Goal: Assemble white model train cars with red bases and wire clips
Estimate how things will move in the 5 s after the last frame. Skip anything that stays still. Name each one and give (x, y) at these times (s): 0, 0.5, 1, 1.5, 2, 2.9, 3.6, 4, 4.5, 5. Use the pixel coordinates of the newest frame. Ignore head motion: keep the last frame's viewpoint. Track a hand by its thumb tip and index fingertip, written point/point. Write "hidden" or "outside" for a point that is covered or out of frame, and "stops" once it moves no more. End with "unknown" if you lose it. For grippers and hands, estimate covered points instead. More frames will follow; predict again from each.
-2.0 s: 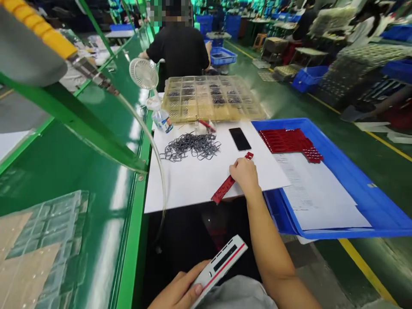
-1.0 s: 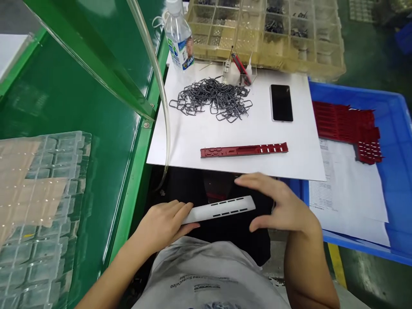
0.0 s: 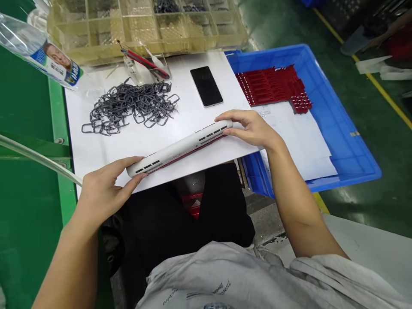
white model train car with red stripe: (180, 149) (181, 150) (180, 166) (175, 218) (169, 231) (168, 230) (83, 266) (126, 249) (98, 253) (111, 243)
dark gray U-shaped clip: hidden hidden hidden hidden hidden hidden hidden (160, 123) (158, 104) (164, 108)
left hand: (144, 172)/(139, 160) (149, 172)/(144, 162) (143, 197)/(140, 172) (119, 248)/(119, 220) (116, 255)/(100, 238) (120, 263)/(104, 248) (96, 292)/(98, 262) (109, 275)/(145, 240) (97, 247)/(123, 238) (116, 236)/(131, 238)
right hand: (221, 132)/(213, 121) (220, 136)/(212, 124) (221, 138)/(217, 137) (232, 217)/(212, 189) (244, 243)/(211, 207) (171, 247)/(175, 207) (104, 286)/(123, 257) (160, 127)/(159, 126) (158, 108)/(160, 113) (164, 110)/(166, 115)

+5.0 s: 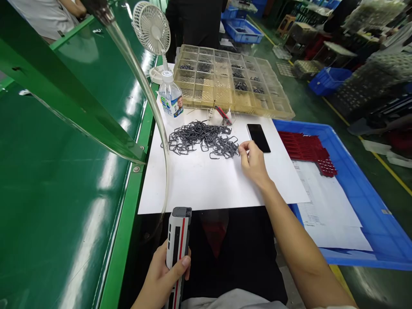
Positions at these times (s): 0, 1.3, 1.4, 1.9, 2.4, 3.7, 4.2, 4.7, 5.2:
white model train car with red stripe: (178, 257) (203, 266) (206, 265) (218, 271) (220, 274) (227, 275) (214, 301) outside (176, 269)
dark gray U-shaped clip: (239, 149) (216, 245) (219, 246) (237, 256) hidden hidden hidden hidden hidden
left hand: (191, 252)/(188, 258) (212, 284)/(200, 279) (211, 283)/(199, 280) (218, 290)/(208, 287) (223, 297)/(212, 292) (220, 286)/(213, 286) outside/(199, 279) outside/(153, 263) (182, 279)/(186, 258)
right hand: (239, 151)/(238, 154) (223, 259)/(213, 242) (226, 260)/(216, 242) (244, 270)/(234, 252) (243, 273)/(235, 251) (247, 279)/(247, 252) (255, 253)/(252, 220) (211, 182)/(209, 177) (222, 148)/(219, 152)

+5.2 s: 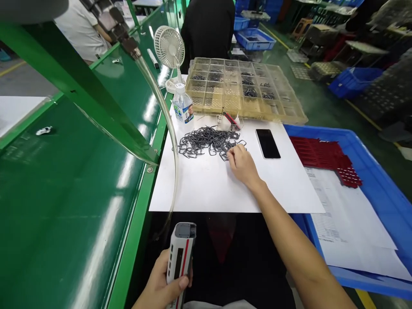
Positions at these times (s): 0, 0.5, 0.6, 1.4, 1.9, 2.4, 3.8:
white model train car with red stripe: (180, 266) (202, 259) (203, 260) (200, 260) (199, 266) (212, 290) (161, 301)
dark gray U-shaped clip: (229, 153) (224, 181) (224, 184) (224, 186) (211, 248) (226, 275) (189, 262)
left hand: (185, 276)/(190, 258) (203, 282)/(207, 260) (204, 283)/(207, 267) (201, 277)/(205, 264) (206, 284)/(204, 278) outside/(215, 307) outside
right hand: (227, 153)/(225, 157) (226, 186)/(221, 183) (227, 190)/(220, 187) (219, 191)/(217, 179) (216, 260)/(205, 245) (230, 296)/(219, 275) (218, 305)/(225, 283)

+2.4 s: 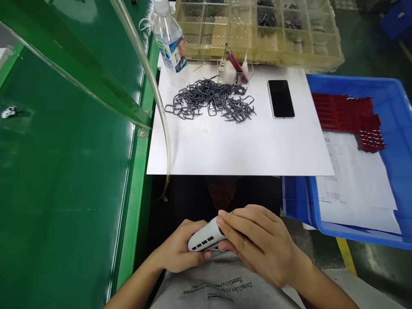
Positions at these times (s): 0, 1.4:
white model train car with red stripe: (206, 237) (159, 243)
dark gray U-shaped clip: (220, 227) (185, 215)
left hand: (214, 257)/(210, 248) (154, 253)/(151, 256)
right hand: (222, 243)/(211, 226) (210, 249)/(215, 233)

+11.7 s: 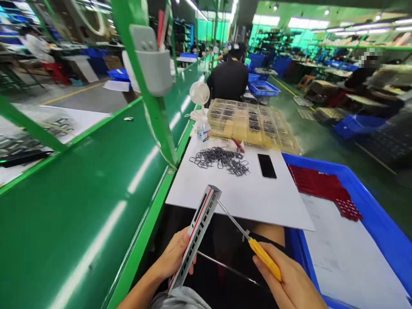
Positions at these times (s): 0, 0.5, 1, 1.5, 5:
white model train car shell: (196, 236) (191, 225) (194, 226) (195, 226) hidden
yellow air blow gun: (265, 258) (220, 301) (226, 300) (243, 265) hidden
left hand: (188, 233)/(198, 240) (185, 224)/(189, 239) (187, 225)/(191, 240) (189, 226)/(192, 241) unknown
right hand: (256, 255)/(249, 251) (244, 300)/(228, 289) (250, 294)/(232, 281) (252, 270)/(239, 259) (342, 200)/(329, 197)

